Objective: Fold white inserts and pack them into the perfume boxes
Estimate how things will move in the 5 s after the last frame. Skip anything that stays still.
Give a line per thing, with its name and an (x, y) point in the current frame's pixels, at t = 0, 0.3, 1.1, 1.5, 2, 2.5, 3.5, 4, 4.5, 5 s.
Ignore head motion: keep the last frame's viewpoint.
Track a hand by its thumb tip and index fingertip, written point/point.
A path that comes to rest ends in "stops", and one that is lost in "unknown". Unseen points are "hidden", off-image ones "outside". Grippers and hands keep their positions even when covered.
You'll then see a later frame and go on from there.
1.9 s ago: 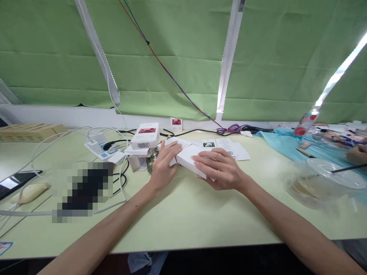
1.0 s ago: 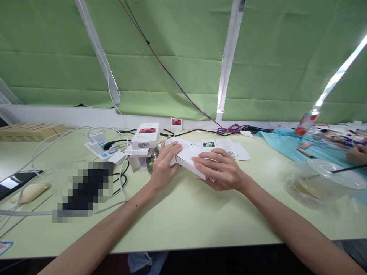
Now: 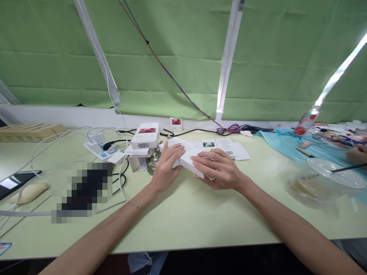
left hand: (181, 159)/(187, 152) (182, 160)/(189, 154) (184, 161)/(190, 154) (184, 161)/(191, 155) (183, 161)/(192, 156) (182, 160)/(188, 154) (182, 161)/(189, 154) (184, 162)/(193, 153) (188, 164)/(194, 154) (190, 166)/(194, 154)
right hand: (197, 175)/(194, 168) (197, 175)/(194, 168) (197, 174)/(193, 169) (197, 174)/(192, 167) (198, 173)/(193, 167) (195, 179)/(194, 165) (198, 178)/(193, 159) stops

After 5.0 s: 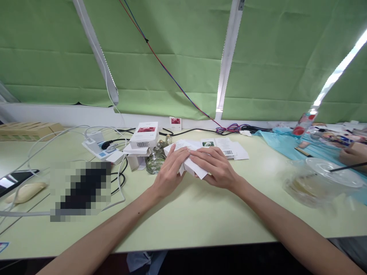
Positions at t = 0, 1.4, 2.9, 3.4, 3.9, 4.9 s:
right hand: (196, 171)/(190, 160) (194, 170)/(186, 157) (195, 169)/(186, 156) (196, 167)/(187, 158) (196, 167)/(186, 158) (199, 166)/(198, 173)

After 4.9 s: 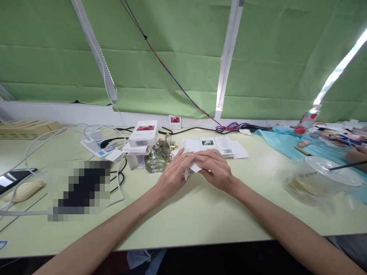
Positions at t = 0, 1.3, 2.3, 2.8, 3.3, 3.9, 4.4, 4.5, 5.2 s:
white perfume box with gold picture: (192, 167) (194, 166) (194, 155) (192, 156) (192, 156) (192, 156) (194, 157) stops
left hand: (191, 169)/(197, 157) (193, 170)/(198, 159) (195, 170)/(200, 157) (191, 167)/(189, 152) (192, 168)/(190, 154) (194, 169)/(197, 157) (192, 170)/(201, 160) (194, 171)/(202, 161) (195, 172)/(201, 163)
right hand: (199, 165)/(198, 172) (198, 165)/(193, 160) (198, 161)/(196, 149) (202, 156)/(198, 148) (197, 160)/(196, 149) (196, 162)/(196, 150) (198, 159)/(199, 152) (198, 159)/(199, 152) (199, 159)/(196, 154)

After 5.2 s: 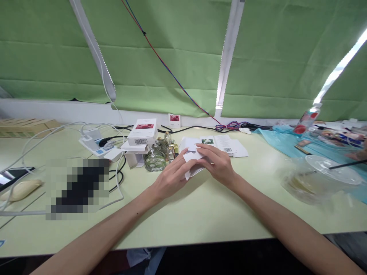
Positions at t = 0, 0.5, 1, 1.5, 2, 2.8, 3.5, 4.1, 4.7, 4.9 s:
white perfume box with gold picture: (193, 157) (193, 159) (194, 159) (192, 155) (189, 152) (190, 158) (192, 157) (202, 149) stops
left hand: (194, 170)/(201, 162) (193, 169)/(200, 159) (195, 169)/(201, 160) (193, 167)/(197, 159) (188, 160)/(184, 150) (185, 155)/(178, 148) (173, 150)/(174, 140) (188, 159)/(187, 152) (196, 170)/(190, 154) (196, 170)/(191, 155)
right hand: (199, 158)/(196, 152) (199, 159)/(195, 156) (198, 158)/(196, 155) (197, 160)/(196, 147) (197, 160)/(201, 139) (196, 162)/(203, 137) (199, 157)/(204, 138) (212, 140)/(219, 134) (211, 142)/(217, 134) (210, 143)/(217, 134)

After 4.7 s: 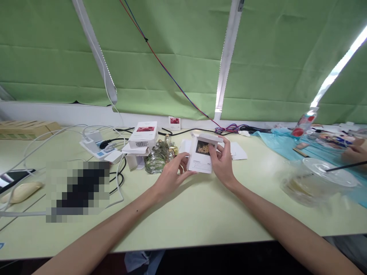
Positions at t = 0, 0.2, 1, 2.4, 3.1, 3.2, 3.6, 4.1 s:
white perfume box with gold picture: (202, 154) (203, 154) (201, 156) (197, 163) (193, 165) (193, 165) (191, 166) (192, 168)
flat white carton with barcode: (237, 151) (237, 151) (237, 151) (237, 151) (237, 151) (237, 151) (237, 151) (227, 148)
left hand: (196, 172)/(190, 157) (196, 173)/(191, 157) (193, 167)/(189, 161) (184, 165)/(187, 175) (189, 166)/(179, 176) (190, 166)/(179, 175) (187, 163)/(178, 175) (190, 165)/(180, 177)
right hand: (211, 145)/(216, 137) (210, 146)/(217, 137) (207, 149)/(215, 137) (197, 159)/(208, 137) (189, 174)/(200, 140) (189, 173)/(200, 140) (213, 149)/(212, 135) (225, 145)/(236, 143)

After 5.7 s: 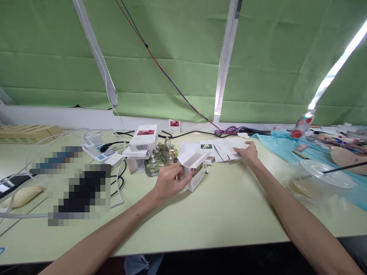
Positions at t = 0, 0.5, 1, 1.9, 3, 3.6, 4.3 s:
white perfume box with gold picture: (195, 172) (196, 171) (200, 177) (201, 177) (201, 177) (201, 177) (198, 176)
flat white carton with barcode: hidden (234, 142) (211, 142) (197, 148) (197, 148) (197, 148) hidden
flat white insert: (218, 157) (218, 157) (218, 157) (216, 152) (227, 138) (200, 137) (193, 145)
left hand: (191, 171)/(181, 181) (191, 171)/(181, 180) (195, 180)/(184, 188) (195, 180)/(184, 188) (195, 180)/(185, 187) (195, 180)/(185, 187) (192, 172)/(183, 183)

